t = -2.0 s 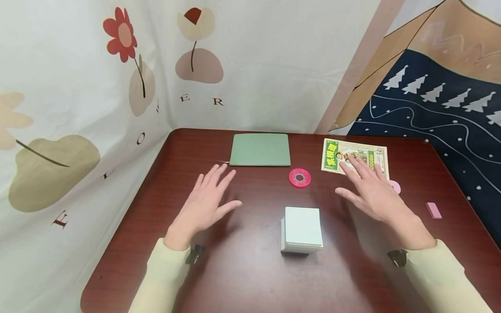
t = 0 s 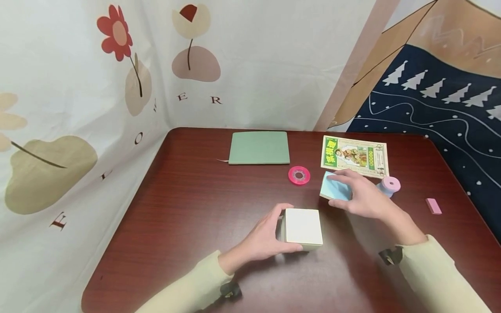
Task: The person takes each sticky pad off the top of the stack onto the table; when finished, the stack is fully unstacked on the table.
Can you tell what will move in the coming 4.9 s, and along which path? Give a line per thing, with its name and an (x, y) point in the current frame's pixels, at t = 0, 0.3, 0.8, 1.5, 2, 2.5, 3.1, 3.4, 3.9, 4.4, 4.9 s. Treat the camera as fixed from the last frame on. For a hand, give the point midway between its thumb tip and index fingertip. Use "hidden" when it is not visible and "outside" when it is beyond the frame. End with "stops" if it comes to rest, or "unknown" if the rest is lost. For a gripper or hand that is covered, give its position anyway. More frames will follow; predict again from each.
yellow sticky pad: (303, 226) (303, 226) (303, 226) (304, 226) (314, 220) (360, 203) stops
yellow sticky pad: hidden hidden hidden hidden (302, 229) (302, 229) (302, 229) (302, 229) (302, 229) (304, 228) (366, 220)
right hand: (321, 191) (320, 195) (319, 192) (287, 233) (299, 225) (347, 206) (346, 209) (343, 206) (294, 230) (289, 234) (349, 221)

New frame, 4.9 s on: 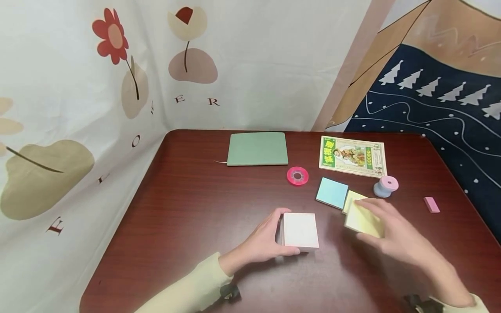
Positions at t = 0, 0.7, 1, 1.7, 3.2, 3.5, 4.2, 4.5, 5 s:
yellow sticky pad: (365, 219) (391, 221) stops
pink sticky pad: (301, 230) (301, 230) (301, 230) (301, 230) (303, 198) (299, 202) stops
right hand: (348, 220) (379, 223) (377, 220) (295, 236) (291, 203) (288, 207) (292, 201) (288, 225) (287, 234)

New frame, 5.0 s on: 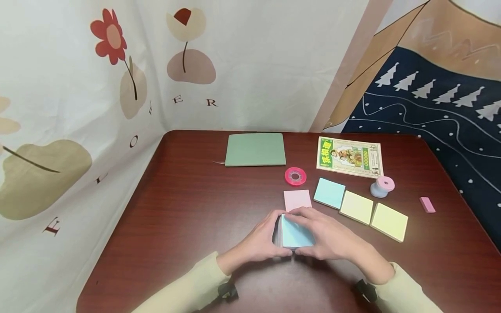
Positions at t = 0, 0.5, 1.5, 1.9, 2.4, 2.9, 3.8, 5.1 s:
blue sticky pad: (297, 231) (332, 219) (327, 221) stops
pink sticky pad: hidden (296, 232) (296, 232) (296, 232) (295, 232) (338, 232) (357, 237) (360, 237)
green sticky pad: hidden hidden hidden hidden hidden (295, 234) (295, 234) (308, 233)
right hand: (284, 234) (317, 223) (314, 221) (286, 235) (281, 238) (323, 234) (343, 238) (293, 238)

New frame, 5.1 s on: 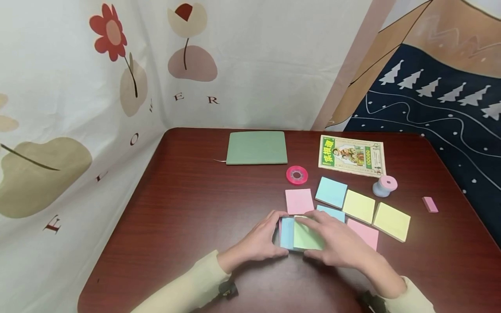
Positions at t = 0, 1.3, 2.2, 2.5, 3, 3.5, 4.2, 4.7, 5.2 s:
green sticky pad: (309, 233) (394, 258) (401, 257) stops
blue sticky pad: (288, 234) (288, 234) (296, 235) (295, 235) (337, 228) (428, 233) (429, 237) stops
right hand: (294, 237) (379, 258) (284, 239) (281, 240) (323, 230) (414, 232) (414, 230) (323, 231) (286, 241)

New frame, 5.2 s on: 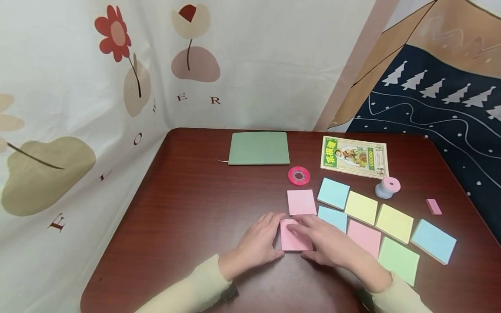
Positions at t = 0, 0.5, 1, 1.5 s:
pink sticky pad: (296, 235) (310, 226) (283, 193) (269, 194)
right hand: (288, 242) (301, 233) (276, 199) (261, 199)

